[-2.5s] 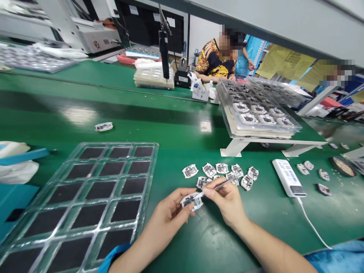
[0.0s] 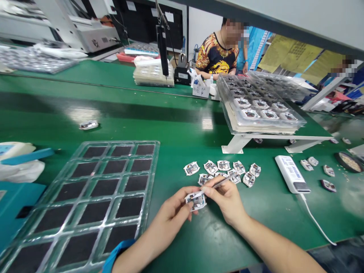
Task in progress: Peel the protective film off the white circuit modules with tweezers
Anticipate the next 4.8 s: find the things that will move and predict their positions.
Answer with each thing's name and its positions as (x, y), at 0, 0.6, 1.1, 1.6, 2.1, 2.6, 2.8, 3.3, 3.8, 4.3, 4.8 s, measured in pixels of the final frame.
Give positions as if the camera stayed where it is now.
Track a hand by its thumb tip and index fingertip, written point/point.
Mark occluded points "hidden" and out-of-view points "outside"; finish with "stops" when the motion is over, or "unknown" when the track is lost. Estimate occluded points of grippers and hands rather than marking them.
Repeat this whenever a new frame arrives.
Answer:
metal tweezers: (216, 185) (217, 187) (219, 186) (219, 195) (223, 203) (218, 191) (218, 189) (219, 190) (221, 195) (221, 190) (218, 200)
white circuit module: (196, 201) (195, 201) (191, 198) (190, 205) (191, 206) (190, 204) (190, 204) (194, 202) (195, 202) (193, 206) (162, 130)
left hand: (199, 202)/(201, 192) (197, 202)/(201, 191) (190, 190)/(197, 189) (193, 189)/(195, 197) (194, 192)/(195, 198) (196, 191)/(196, 199) (196, 191)/(195, 200) (196, 194)/(197, 197) (196, 194)/(195, 197) (202, 217)/(198, 194) (169, 135)/(167, 130)
right hand: (203, 188)/(206, 189) (204, 189)/(206, 191) (205, 190)/(207, 186) (201, 201)/(203, 199) (202, 205)/(202, 208) (202, 196)/(207, 193) (205, 194)/(208, 192) (204, 195)/(206, 195) (203, 198)/(203, 200) (205, 194)/(207, 194) (202, 203)/(203, 202)

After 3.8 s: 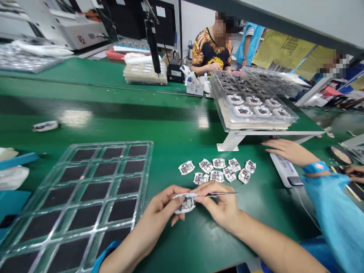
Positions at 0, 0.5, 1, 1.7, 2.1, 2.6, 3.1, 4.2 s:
metal tweezers: (215, 194) (215, 189) (212, 198) (208, 210) (219, 192) (209, 188) (210, 191) (212, 185)
white circuit module: (185, 203) (183, 207) (153, 130) (139, 127) stops
white circuit module: (187, 168) (187, 168) (187, 168) (187, 168) (183, 184) (186, 205) (187, 201) (185, 199)
left hand: (189, 194)/(190, 196) (196, 217)/(192, 194) (162, 134)/(160, 130) (186, 176)/(188, 160) (187, 190)/(188, 179) (193, 209)/(195, 200) (189, 197)/(193, 193) (192, 194)/(191, 193)
right hand: (196, 197)/(196, 200) (199, 193)/(200, 194) (196, 202)/(197, 202) (188, 217)/(189, 214) (203, 195)/(206, 193) (196, 192)/(199, 190) (195, 195)/(197, 195) (198, 189)/(201, 188)

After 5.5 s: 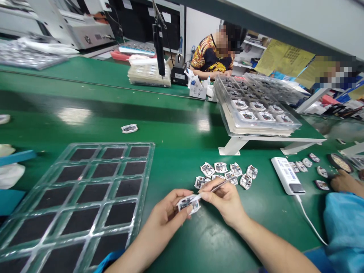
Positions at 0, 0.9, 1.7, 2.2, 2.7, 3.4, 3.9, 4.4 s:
metal tweezers: (213, 189) (215, 189) (217, 197) (213, 193) (214, 188) (217, 194) (217, 198) (214, 205)
left hand: (196, 204)/(195, 197) (196, 206)/(195, 199) (192, 197)/(192, 195) (189, 196)/(193, 198) (193, 202)/(195, 200) (192, 204)/(197, 198) (194, 207)/(197, 200) (195, 205)/(197, 199)
right hand: (201, 195)/(205, 193) (202, 195)/(206, 193) (198, 200)/(200, 201) (196, 199)/(199, 198) (199, 193)/(201, 194) (199, 199)/(202, 198) (196, 203)/(199, 204) (193, 209)/(193, 212)

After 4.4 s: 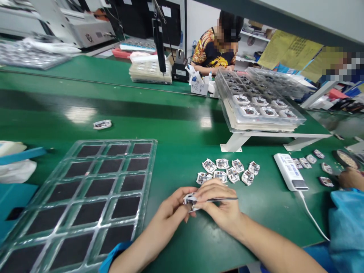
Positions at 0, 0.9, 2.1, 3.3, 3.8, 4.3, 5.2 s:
metal tweezers: (215, 199) (214, 186) (218, 185) (218, 195) (217, 190) (217, 194) (216, 193)
white circuit module: (191, 202) (194, 199) (195, 199) (188, 209) (188, 207) (192, 203) (195, 205)
left hand: (196, 200)/(199, 194) (193, 198)/(197, 195) (190, 192)/(195, 190) (194, 194)/(196, 199) (195, 192)/(196, 202) (195, 194)/(195, 199) (193, 193)/(194, 197)
right hand: (195, 203)/(195, 206) (199, 190)/(203, 189) (203, 189)/(203, 185) (200, 201)/(201, 202) (201, 198)/(203, 197) (200, 199)/(201, 200) (200, 197)/(200, 198)

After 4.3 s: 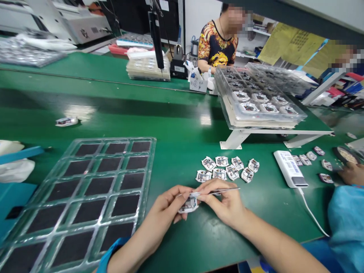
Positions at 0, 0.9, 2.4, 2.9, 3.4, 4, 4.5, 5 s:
metal tweezers: (216, 192) (215, 191) (216, 211) (222, 181) (218, 181) stops
white circuit module: (189, 202) (192, 205) (143, 120) stops
white circuit module: (208, 163) (208, 163) (205, 162) (193, 190) (191, 192) stops
left hand: (194, 192)/(194, 197) (192, 191)/(193, 195) (204, 168)/(208, 160) (195, 189)/(199, 182) (195, 191)/(197, 186) (198, 192)/(197, 187) (197, 194)/(198, 187) (197, 196)/(199, 186)
right hand: (199, 197)/(200, 198) (199, 195)/(199, 196) (195, 215)/(197, 214) (209, 183)/(209, 183) (207, 184)/(209, 183) stops

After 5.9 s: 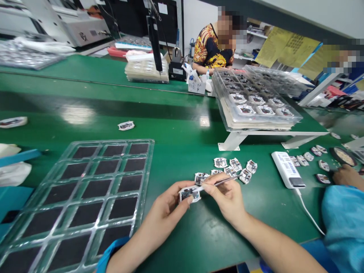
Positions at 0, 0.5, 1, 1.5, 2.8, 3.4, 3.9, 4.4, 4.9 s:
left hand: (194, 196)/(197, 186) (190, 193)/(195, 188) (193, 192)/(195, 185) (189, 186)/(195, 186) (194, 197)/(198, 189) (193, 198)/(198, 189) (193, 195)/(197, 191) (195, 188)/(194, 190) (191, 186)/(195, 187)
right hand: (204, 185)/(206, 186) (202, 189)/(203, 190) (203, 187)/(205, 188) (203, 187)/(205, 186) (201, 186)/(204, 186) (202, 190)/(204, 191) (200, 191)/(203, 192) (214, 184)/(215, 184) (205, 186)/(206, 184)

